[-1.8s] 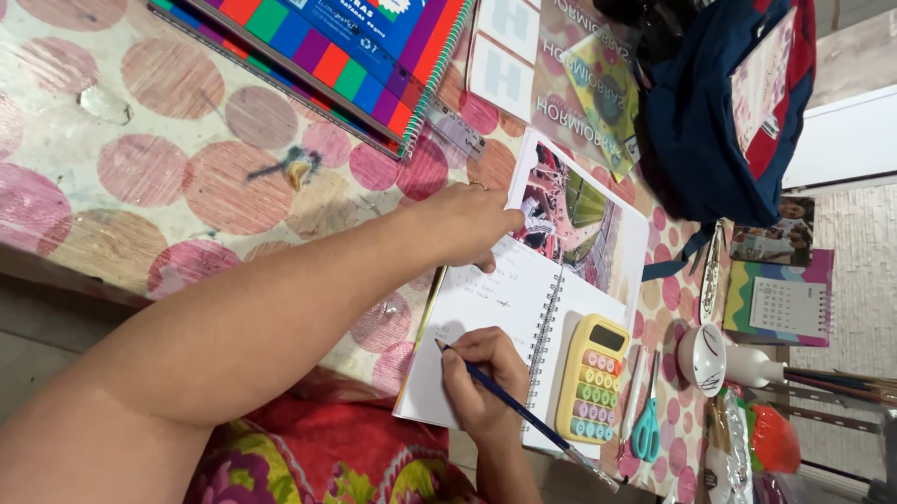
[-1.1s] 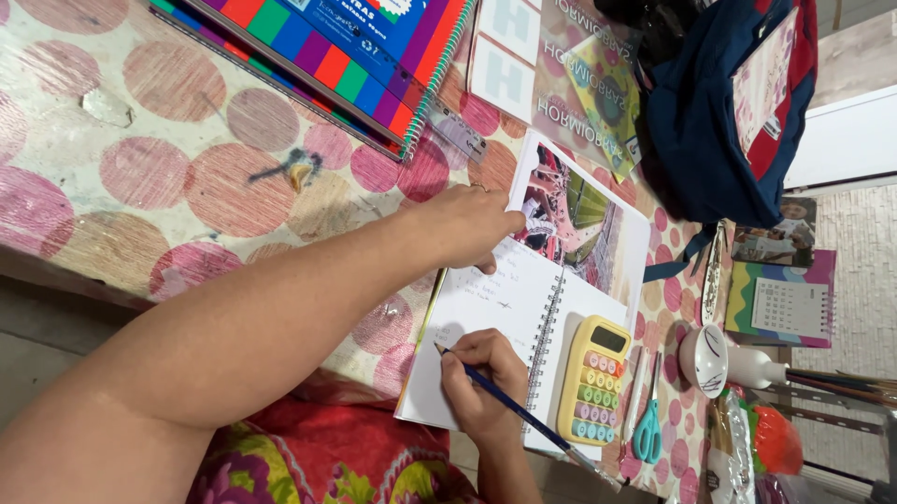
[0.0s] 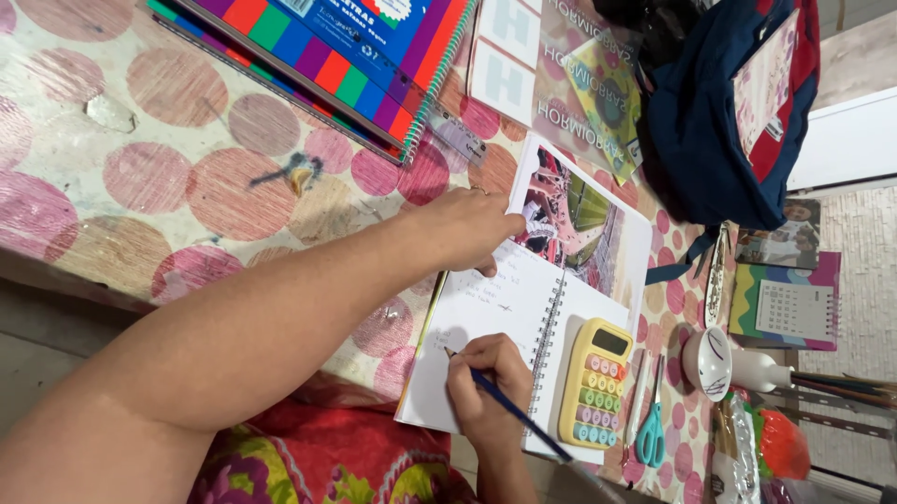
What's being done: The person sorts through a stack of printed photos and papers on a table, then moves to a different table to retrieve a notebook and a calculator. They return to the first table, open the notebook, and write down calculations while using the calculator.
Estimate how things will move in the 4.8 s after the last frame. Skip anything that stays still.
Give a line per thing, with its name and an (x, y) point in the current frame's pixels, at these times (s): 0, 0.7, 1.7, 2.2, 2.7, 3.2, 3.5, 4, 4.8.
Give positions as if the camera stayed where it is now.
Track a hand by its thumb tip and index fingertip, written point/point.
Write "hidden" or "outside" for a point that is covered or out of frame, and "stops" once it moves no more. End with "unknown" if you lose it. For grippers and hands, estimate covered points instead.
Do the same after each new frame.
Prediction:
blue pencil: (526, 421) (541, 430) (539, 425) (572, 464) outside outside outside (618, 500) outside
right hand: (459, 361)/(472, 376) (470, 365)/(480, 380) (464, 371)/(474, 383) (519, 404)/(525, 395) (660, 444)/(649, 424) (638, 451)/(623, 443) (650, 458)/(637, 450) (630, 442)/(619, 430) (634, 452)/(620, 450)

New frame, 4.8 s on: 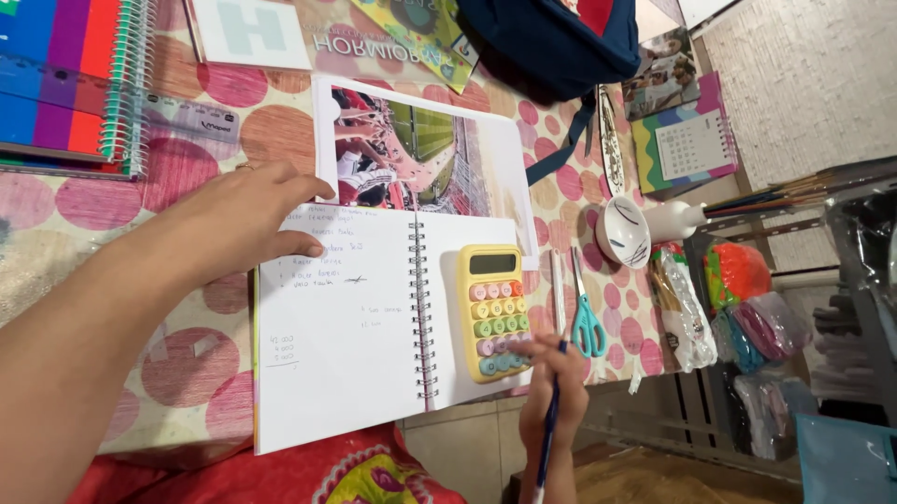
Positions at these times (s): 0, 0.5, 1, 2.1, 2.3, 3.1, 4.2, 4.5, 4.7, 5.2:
blue pencil: (549, 426) (538, 445) (564, 453) (502, 459) (442, 458) (365, 405) stops
right hand: (543, 365)/(528, 369) (529, 391)/(509, 392) (567, 397)/(549, 388) (502, 459)/(491, 415) (425, 439)/(392, 402) (277, 378)/(301, 383) (275, 379)/(291, 385) (271, 380)/(289, 385) (270, 383)/(292, 387) (275, 382)/(296, 388)

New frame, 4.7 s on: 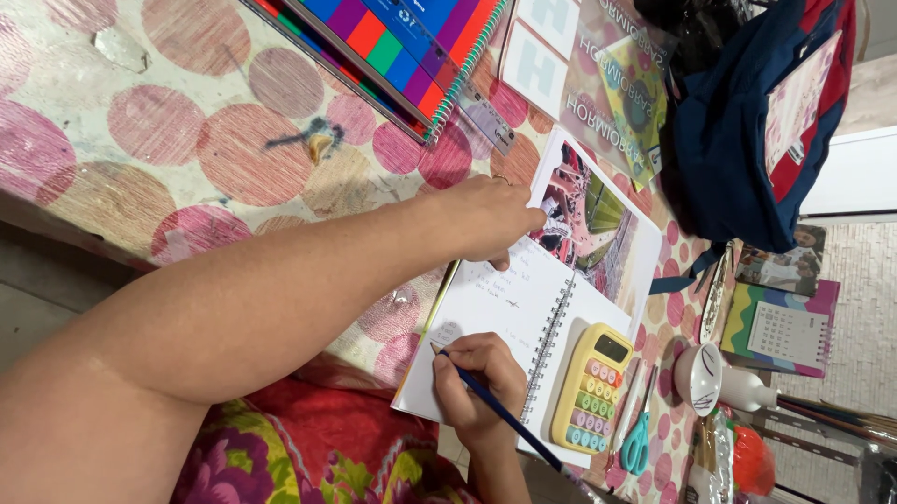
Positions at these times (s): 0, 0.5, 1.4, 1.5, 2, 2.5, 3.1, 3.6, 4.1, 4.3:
open white spiral notebook: (521, 346) (521, 346) (521, 346) (521, 346) (521, 346) (521, 346) (521, 346) (571, 366) (537, 353) (547, 356)
yellow calculator with colorful keys: (593, 388) (593, 388) (593, 388) (593, 388) (593, 388) (593, 388) (593, 388) (598, 388) (684, 466) (685, 476)
blue pencil: (513, 423) (515, 423) (522, 421) (518, 423) (530, 421) (530, 419) (614, 478) (578, 472) outside outside
left hand: (500, 266)/(527, 223) (500, 268)/(525, 225) (499, 266)/(526, 224) (500, 265)/(524, 224) (500, 264)/(524, 223) (500, 263)/(525, 222) (504, 264)/(532, 222) (586, 241)/(577, 199) (482, 351)/(478, 285) (486, 354)/(488, 286)
right hand: (441, 359)/(459, 373) (447, 360)/(463, 375) (450, 358)/(463, 374) (445, 357)/(460, 372) (455, 357)/(469, 373) (457, 357)/(468, 373) (619, 419)/(599, 391) (564, 423)/(645, 412) (671, 482)/(723, 500) (666, 482)/outside

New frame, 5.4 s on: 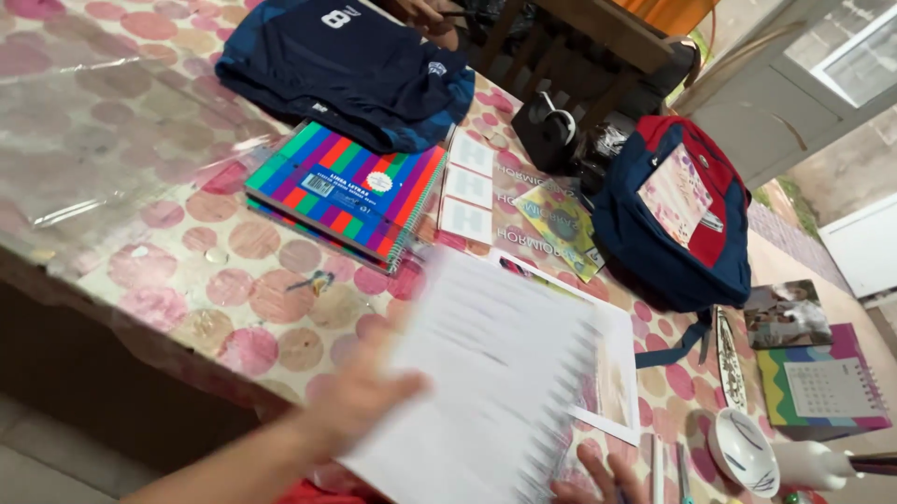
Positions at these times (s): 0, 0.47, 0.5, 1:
blue pencil: hidden (666, 396) (665, 399) (669, 367)

